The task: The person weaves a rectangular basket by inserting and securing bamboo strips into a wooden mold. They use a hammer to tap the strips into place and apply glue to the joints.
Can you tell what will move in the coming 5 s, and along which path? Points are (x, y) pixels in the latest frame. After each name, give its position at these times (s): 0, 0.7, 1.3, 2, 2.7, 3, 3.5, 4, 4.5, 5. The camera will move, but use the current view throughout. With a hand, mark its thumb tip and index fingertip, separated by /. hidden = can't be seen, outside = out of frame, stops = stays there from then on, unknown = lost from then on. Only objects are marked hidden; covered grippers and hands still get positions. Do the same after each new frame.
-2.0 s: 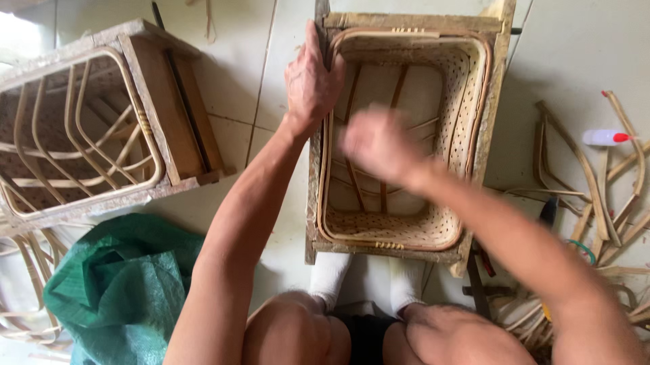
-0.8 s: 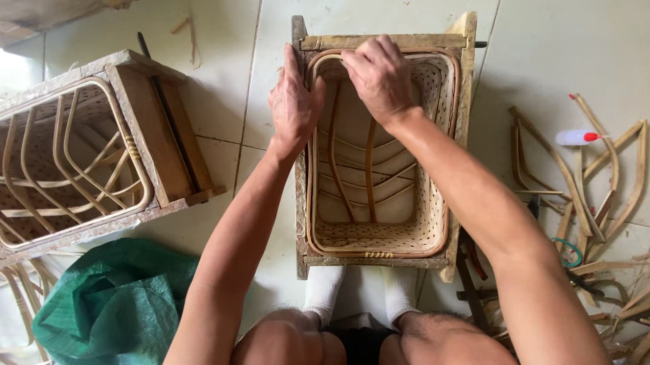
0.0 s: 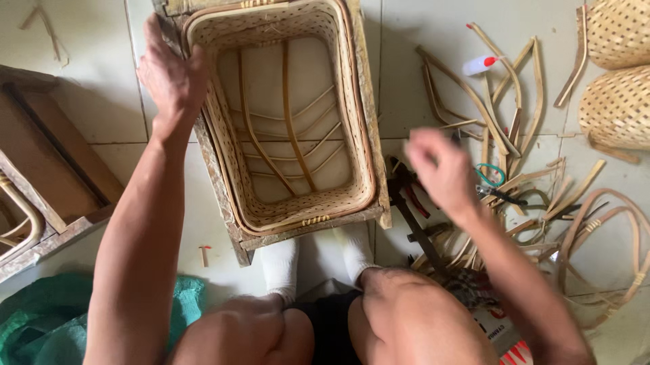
wooden mold with woven basket: (282, 117) (296, 106) (294, 104) (295, 100) (295, 104) (289, 112) (290, 108) (289, 118) (292, 119) (286, 117)
hammer: (421, 238) (431, 216) (321, 245) (299, 224) (409, 235) (433, 245) (447, 242) (436, 232) (428, 242) (428, 242)
left hand: (185, 52)/(154, 20) (195, 34)/(162, 14) (191, 32)/(169, 23) (199, 37)/(157, 12) (202, 30)/(180, 23) (189, 40)/(160, 4) (198, 34)/(159, 9) (192, 46)/(149, 10) (200, 52)/(149, 14) (193, 55)/(143, 15)
right hand: (409, 144)/(411, 135) (418, 213)/(425, 203) (303, 264)/(290, 239) (282, 240)/(277, 222) (382, 244)/(370, 223) (421, 246)/(415, 227) (430, 261)/(426, 253) (420, 242)/(419, 233) (429, 215)/(430, 204) (368, 210)/(371, 200)

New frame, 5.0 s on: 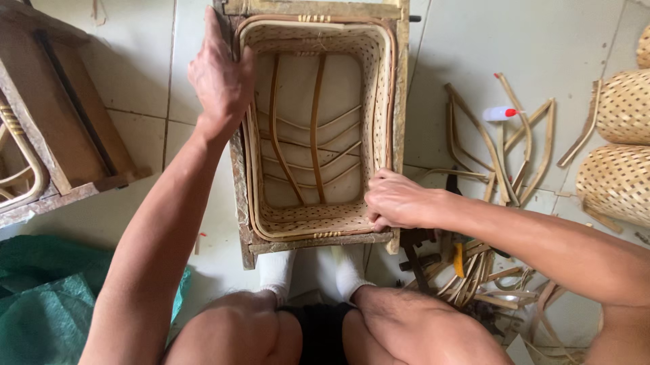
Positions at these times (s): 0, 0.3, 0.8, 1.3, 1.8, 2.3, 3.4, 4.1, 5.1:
wooden mold with woven basket: (317, 127) (317, 119) (322, 113) (321, 124) (325, 124) (319, 124) (312, 128) (321, 122) (328, 117)
yellow-handled pruning shears: (460, 253) (460, 253) (460, 253) (460, 253) (460, 253) hidden (470, 242) (496, 264) (347, 79)
left hand: (239, 50)/(202, 3) (236, 48)/outside (242, 45)/(198, 0) (246, 42)/outside (272, 27)/outside (308, 21)/(318, 12) (293, 29)/(298, 26) (313, 17)/(322, 14) (315, 30)/(330, 14)
right hand: (378, 231)/(381, 222) (384, 224)/(385, 218) (270, 233)/(270, 224) (343, 26)/(347, 10) (346, 17)/(348, 16) (343, 23)/(343, 21) (450, 246)/(481, 221) (495, 262)/(485, 264) (326, 99)/(331, 82)

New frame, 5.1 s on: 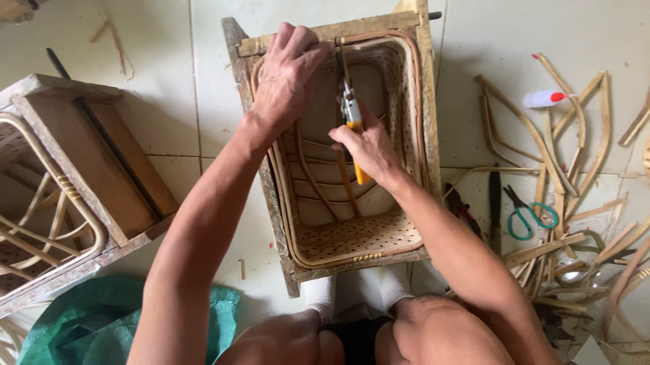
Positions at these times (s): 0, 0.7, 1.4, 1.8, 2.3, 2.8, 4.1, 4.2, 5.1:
wooden mold with woven basket: (340, 150) (340, 147) (341, 152) (334, 150) (335, 155) (338, 149) (337, 151) (340, 150) (355, 178)
yellow-handled pruning shears: (352, 122) (346, 117) (539, 237) (531, 247) stops
left hand: (314, 63)/(328, 46) (316, 59)/(331, 39) (308, 54)/(338, 43) (332, 57)/(327, 53) (328, 67)/(324, 49) (332, 73)/(334, 65) (333, 63)/(338, 53) (334, 56)/(332, 61) (319, 113)/(319, 107)
right hand: (336, 131)/(340, 109) (329, 125)/(336, 129) (520, 236)/(552, 239) (504, 166)/(511, 156) (337, 45)/(333, 60) (341, 53)/(343, 56) (394, 62)/(407, 55) (393, 50)/(404, 39) (374, 49)/(361, 55)

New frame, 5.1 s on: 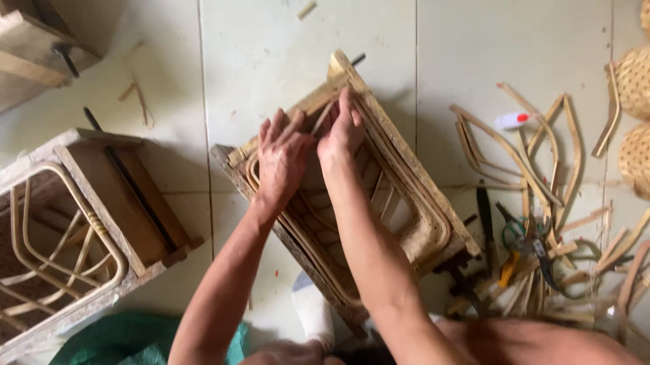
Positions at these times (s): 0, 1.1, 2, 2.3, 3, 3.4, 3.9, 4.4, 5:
wooden mold with woven basket: (347, 198) (355, 196) (339, 192) (337, 188) (326, 198) (326, 194) (334, 196) (333, 192) (331, 199)
hammer: (467, 292) (467, 292) (465, 279) (465, 276) (539, 308) (542, 258) (527, 255) (450, 298) (512, 260)
left hand: (311, 141)/(311, 137) (314, 138)/(311, 134) (309, 135)/(302, 130) (303, 136)/(299, 130) (300, 133)/(297, 135) (298, 137)/(294, 134) (305, 135)/(301, 133) (296, 140)/(290, 139) (296, 139)/(293, 134)
right hand: (355, 87)/(346, 93) (280, 163)/(297, 137) (439, 271)/(431, 247) (454, 275)/(468, 263) (501, 296)/(509, 272) (440, 241)/(446, 225) (430, 244)/(439, 238) (371, 285)/(364, 271) (435, 239)/(450, 241)

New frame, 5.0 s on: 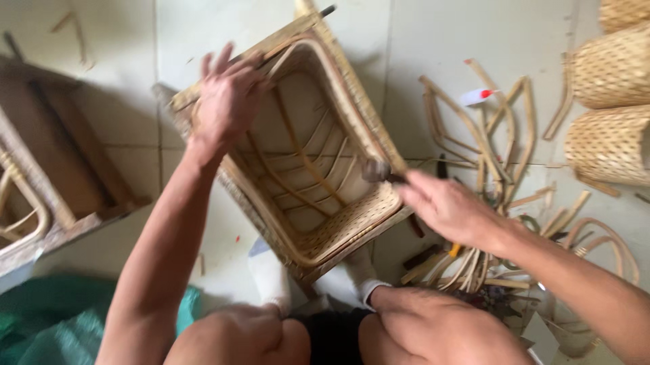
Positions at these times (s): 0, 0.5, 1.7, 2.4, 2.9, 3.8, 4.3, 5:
wooden mold with woven basket: (300, 152) (301, 150) (301, 158) (308, 161) (313, 156) (313, 157) (311, 157) (319, 147)
hammer: (472, 213) (501, 190) (425, 281) (414, 261) stops
left hand: (266, 82)/(262, 76) (271, 73)/(263, 81) (264, 80)/(264, 80) (270, 84)/(265, 80) (275, 85)/(268, 79) (274, 82)/(269, 75) (272, 79)/(269, 74) (280, 68)/(275, 63)
right hand: (402, 192)/(415, 197) (407, 178)/(425, 196) (457, 216)/(445, 214) (405, 187)/(397, 173) (243, 189)/(255, 179) (252, 170)/(248, 167) (374, 97)/(345, 94) (367, 100)/(350, 91)

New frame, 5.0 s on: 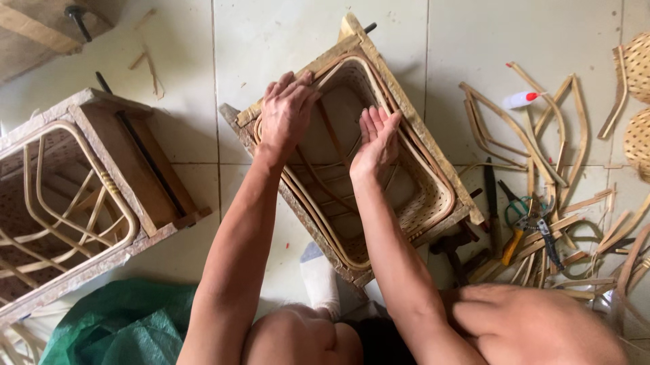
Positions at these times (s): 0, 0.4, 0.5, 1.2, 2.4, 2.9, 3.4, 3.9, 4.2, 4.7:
wooden mold with woven basket: (353, 162) (353, 163) (354, 164) (353, 164) (348, 166) (337, 163) (337, 169) (330, 167) stops
long curved bamboo strip: (520, 130) (520, 130) (520, 130) (520, 130) (520, 130) (520, 130) (514, 129) (444, 144) (397, 132) (391, 128)
left hand: (316, 92)/(312, 88) (314, 94)/(308, 76) (315, 93)/(308, 74) (309, 92)/(303, 72) (307, 92)/(303, 75) (298, 87)/(296, 77) (297, 95)/(292, 77) (292, 95)/(291, 86) (293, 92)/(290, 80) (293, 93)/(289, 81)
right hand: (400, 115)/(382, 107) (396, 118)/(380, 110) (396, 119)/(380, 110) (283, 170)/(278, 166) (396, 114)/(373, 109) (425, 75)/(407, 88) (473, 91)/(473, 80) (398, 56)/(386, 41) (344, 63)/(336, 44) (339, 73)/(331, 56)

